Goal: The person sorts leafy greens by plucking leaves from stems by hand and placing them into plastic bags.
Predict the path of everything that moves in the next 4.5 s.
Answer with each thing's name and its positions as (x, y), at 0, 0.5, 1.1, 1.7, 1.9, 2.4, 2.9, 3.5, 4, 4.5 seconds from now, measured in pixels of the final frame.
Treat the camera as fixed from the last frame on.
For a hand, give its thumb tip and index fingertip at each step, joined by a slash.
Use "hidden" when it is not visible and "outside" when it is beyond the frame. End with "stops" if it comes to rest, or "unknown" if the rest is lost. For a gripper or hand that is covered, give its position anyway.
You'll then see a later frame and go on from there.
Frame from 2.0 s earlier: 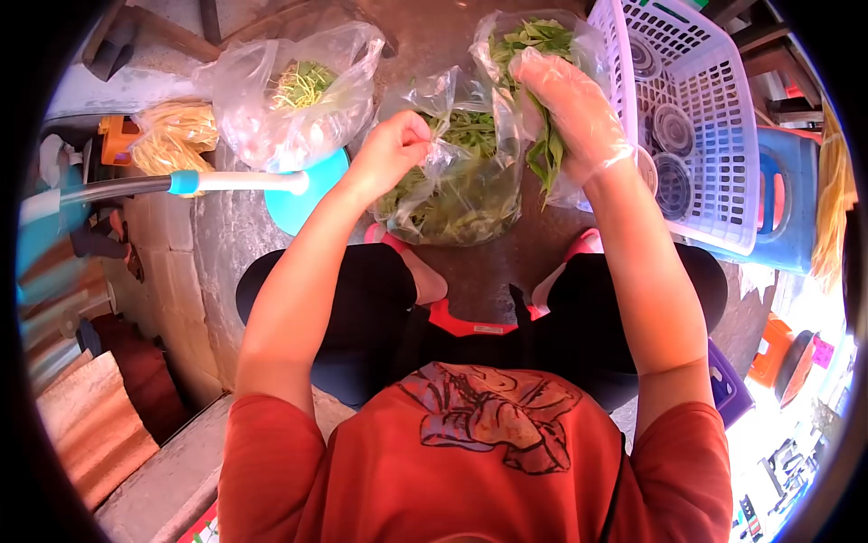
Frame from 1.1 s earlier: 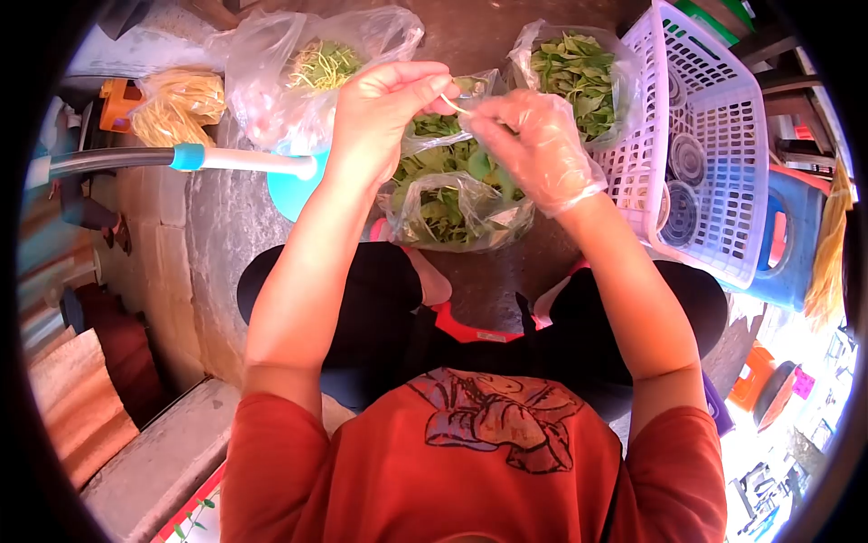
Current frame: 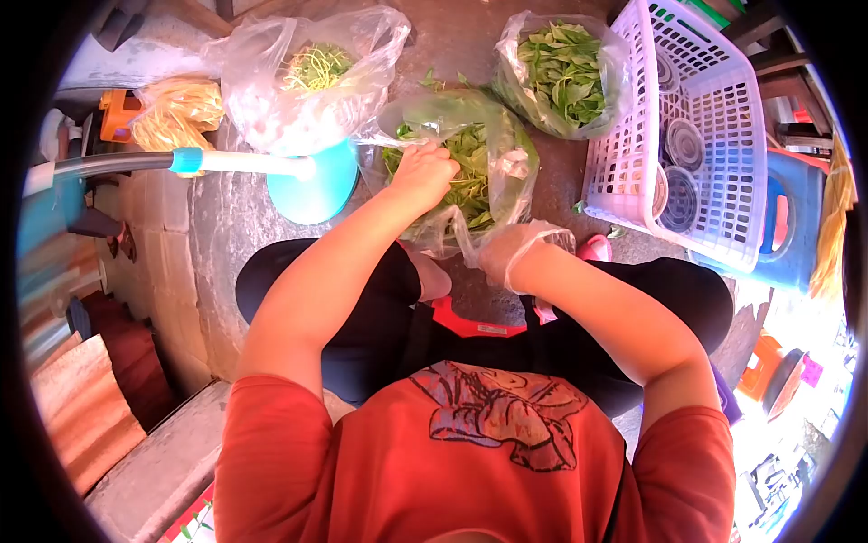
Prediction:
bunch of green leaves: (523, 171) (532, 162) (521, 122) (478, 199) (473, 196) (569, 62) hidden hidden hidden hidden
thin green stalk: hidden (446, 146) (443, 126) (461, 105) (460, 99) (325, 39) hidden hidden hidden hidden
left hand: (447, 182)/(451, 174) (458, 134)/(457, 133) (435, 122)/(439, 123) (460, 111)/(459, 114) (459, 106)/(460, 108) (325, 46)/(326, 52) (296, 58)/(299, 59) (478, 250)/(478, 201) outside outside
right hand: (500, 272)/(502, 261) (513, 132)/(504, 112) (526, 77)/(524, 87) (447, 151)/(467, 154) (447, 144)/(452, 152) (567, 25)/(561, 35) (581, 31)/(582, 36) (586, 49)/(588, 42) (470, 177)/(458, 170) (490, 151)/(496, 154)

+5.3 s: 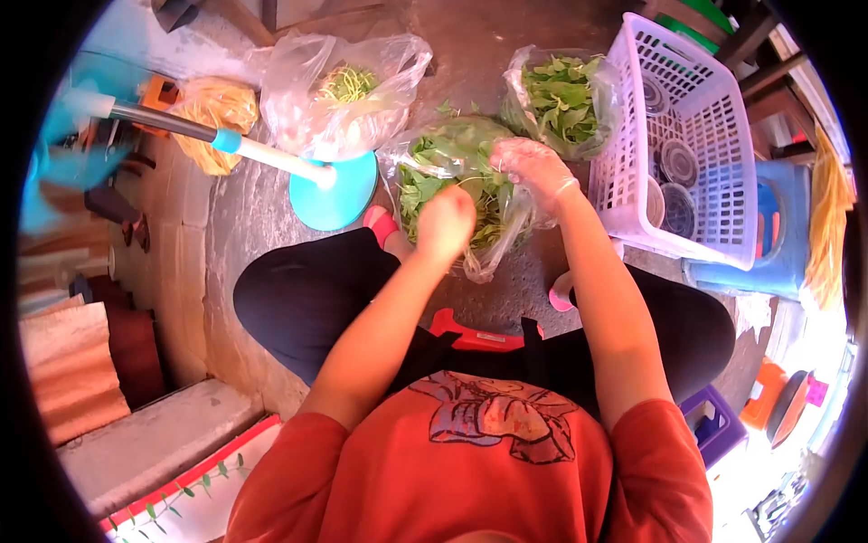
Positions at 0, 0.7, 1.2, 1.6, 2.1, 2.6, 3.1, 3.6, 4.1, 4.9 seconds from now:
bunch of green leaves: hidden hidden (501, 125) (476, 160) (458, 155) (462, 197) (521, 128) (506, 157) (500, 194) (470, 192)
thin green stalk: (468, 183) (465, 149) (444, 122) (441, 128) (411, 145) (427, 136) hidden hidden hidden hidden
left hand: (466, 204)/(464, 202) (451, 151)/(449, 129) (416, 118)/(428, 114) (426, 120)/(435, 119) (395, 120)/(412, 116) (420, 133)/(436, 136) (334, 50)/(339, 63) (455, 218)/(441, 210) (448, 135)/(453, 138) (457, 154)/(460, 153)
right hand: (501, 160)/(497, 151) (487, 131)/(486, 130) (498, 108)/(495, 105) (463, 136)/(465, 139) (445, 132)/(446, 124) (440, 148)/(440, 152) (531, 91)/(520, 98) (497, 111)/(495, 113) (468, 169)/(473, 158) (466, 152)/(470, 147)

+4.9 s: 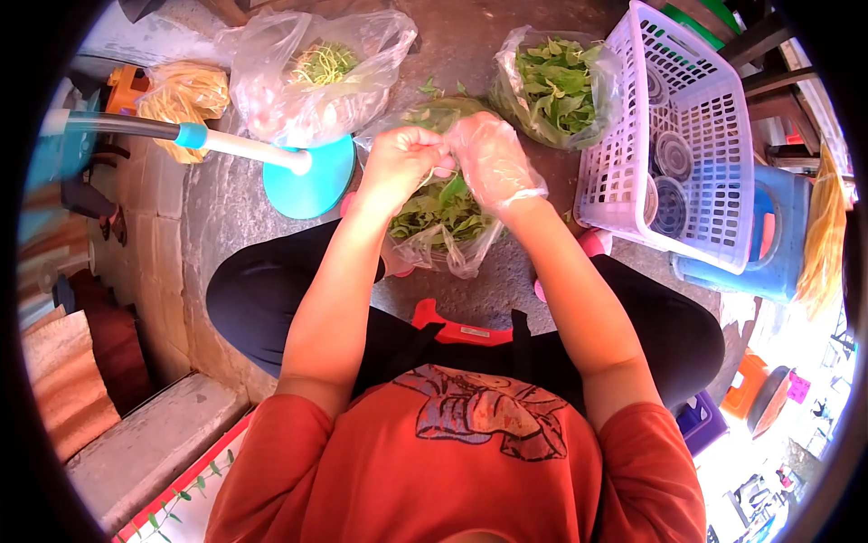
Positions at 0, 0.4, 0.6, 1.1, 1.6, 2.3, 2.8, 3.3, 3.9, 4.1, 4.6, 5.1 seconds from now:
clear plastic bag of leafy stalks: (446, 189) (446, 189) (446, 189) (446, 189) (446, 189) (446, 189) (446, 189) (446, 189) (456, 170) (445, 168) (460, 172) (456, 175)
bunch of green leaves: (457, 191) (465, 175) (461, 207) (472, 193) (474, 203) (458, 197) (486, 153) (507, 147) (545, 230) (547, 238) (555, 241) (555, 234)
thin green stalk: (434, 166) (422, 158) (431, 147) (432, 158) (433, 167) (436, 142) hidden hidden hidden hidden hidden hidden
left hand: (444, 149)/(447, 147) (428, 136)/(430, 134) (432, 132)/(433, 130) (395, 152)/(402, 149) (424, 168)/(420, 167) (431, 133)/(433, 138) (301, 55)/(304, 52) (413, 107)/(420, 110) (442, 129)/(435, 118) (483, 210)/(488, 194) (436, 164)/(433, 163) (389, 144)/(388, 125)
right hand: (453, 147)/(458, 141) (471, 128)/(467, 137) (434, 161)/(441, 165) (467, 142)/(475, 154) (458, 159)/(454, 159) (443, 153)/(445, 151) (501, 119)/(490, 122) (509, 105)/(501, 112) (526, 199)/(530, 200) (524, 222)/(520, 220) (543, 229)/(547, 227) (535, 216)/(537, 209)

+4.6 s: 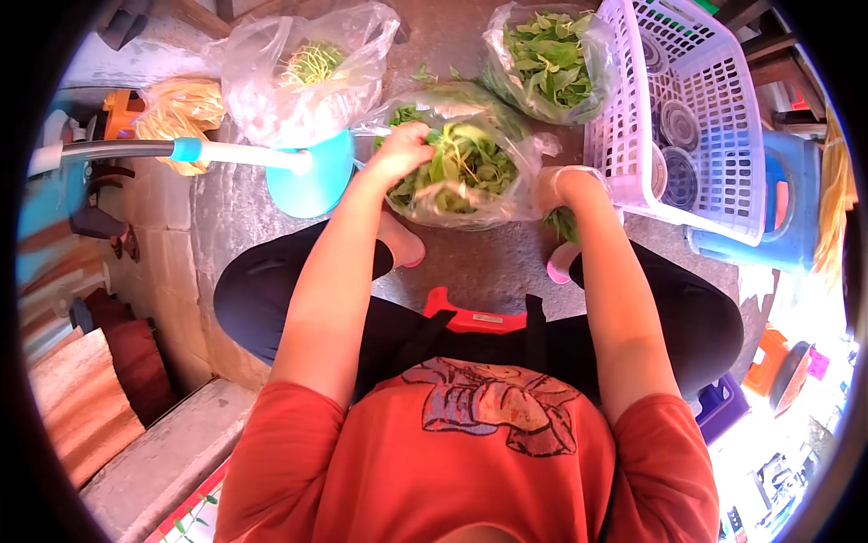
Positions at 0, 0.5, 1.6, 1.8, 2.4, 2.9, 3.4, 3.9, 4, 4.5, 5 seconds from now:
bunch of green leaves: (562, 220) (561, 213) (499, 153) (506, 141) (495, 131) (456, 189) (466, 169) (483, 131) (484, 131) (489, 116) (510, 116)
thin green stalk: hidden (412, 142) (451, 122) (460, 113) (451, 112) (428, 80) (422, 91) hidden hidden hidden hidden
left hand: (432, 151)/(429, 150) (382, 135)/(380, 116) (452, 126)/(457, 128) (458, 119)/(462, 121) (452, 103)/(461, 108) (427, 80)/(439, 85) (419, 94)/(428, 97) (228, 129)/(203, 152) (222, 130)/(208, 147) (249, 136)/(247, 149) (431, 152)/(431, 147)
right hand: (548, 209)/(553, 206) (539, 196)/(541, 188) (492, 103)/(493, 102) (503, 91)/(503, 96) (514, 94)/(513, 98) (445, 147)/(443, 146) (472, 127)/(470, 128) (496, 97)/(487, 95) (496, 96)/(488, 95) (506, 79)/(499, 81) (530, 80)/(516, 83)

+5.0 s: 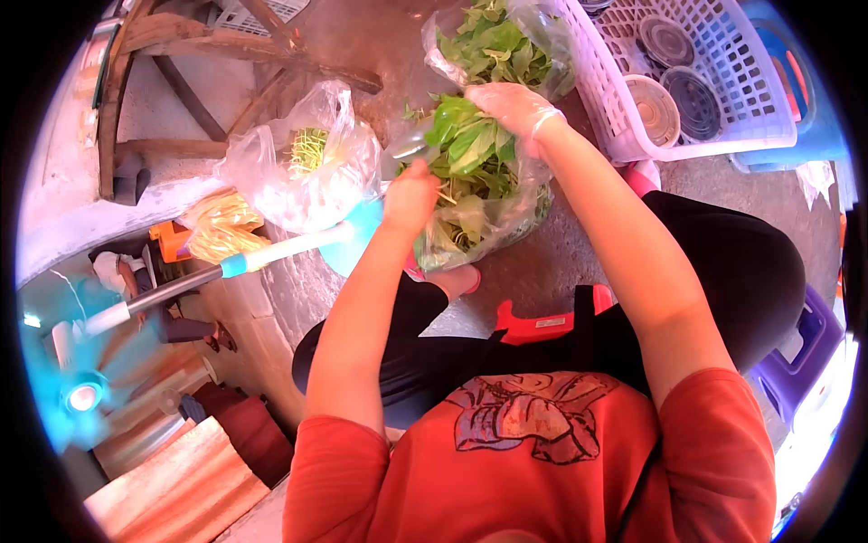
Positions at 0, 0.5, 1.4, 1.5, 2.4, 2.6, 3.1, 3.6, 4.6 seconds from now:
bunch of green leaves: (471, 134) (447, 179) (435, 198) (441, 213) (427, 224) (419, 235) (426, 216) (431, 209) (488, 100)
thin green stalk: (441, 190) (377, 197) (366, 170) (377, 156) (355, 172) (357, 170) (359, 165) (383, 158) hidden
left hand: (433, 190)/(431, 186) (382, 190)/(384, 185) (364, 159)/(365, 166) (381, 159)/(377, 169) (338, 160)/(344, 170) (340, 162)/(345, 172) (337, 162)/(346, 169) (363, 154)/(368, 165) (432, 188)/(426, 174)
right hand: (466, 92)/(463, 98) (413, 150)/(399, 130) (407, 146)/(408, 153) (397, 159)/(405, 169) (384, 179)/(381, 173) (382, 194)/(383, 184) (389, 175)/(388, 176) (418, 159)/(426, 161) (494, 52)/(481, 59)

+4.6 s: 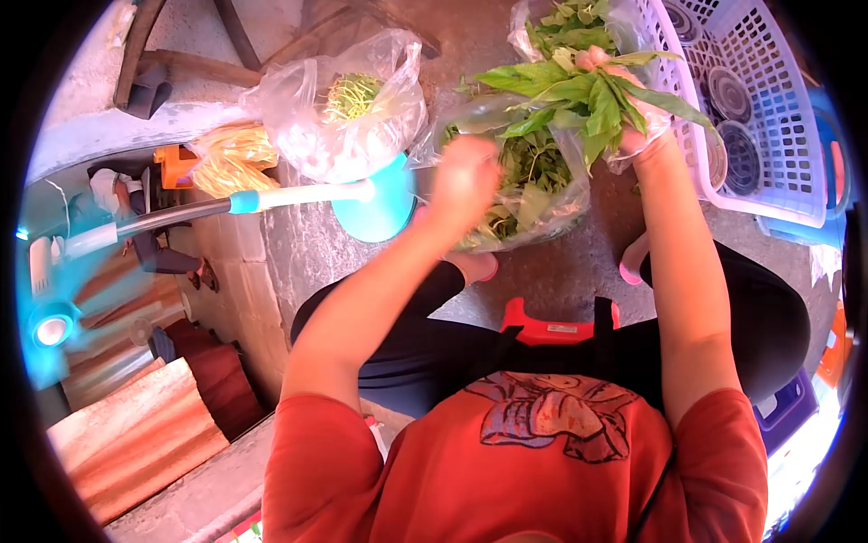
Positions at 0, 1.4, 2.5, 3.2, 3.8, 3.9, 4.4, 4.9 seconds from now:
bunch of green leaves: (583, 99) (527, 200) (577, 108) (592, 105) (561, 154) (530, 190) (530, 152) (504, 209)
thin branched green stalk: hidden hidden hidden (524, 161) (471, 146) (469, 145) (455, 155) (458, 134)
left hand: (494, 168)/(492, 152) (474, 163)/(470, 161) (479, 159)/(477, 149) (523, 167)/(520, 157) (450, 133)/(456, 125) (445, 139)/(449, 134) (423, 125)/(429, 127) (445, 121)/(442, 125)
right hand: (604, 57)/(587, 58) (502, 138)/(501, 133) (582, 61)/(577, 64) (601, 58)/(594, 58) (539, 106)/(529, 102) (501, 138)/(491, 124) (531, 105)/(526, 112) (483, 153)/(494, 148)

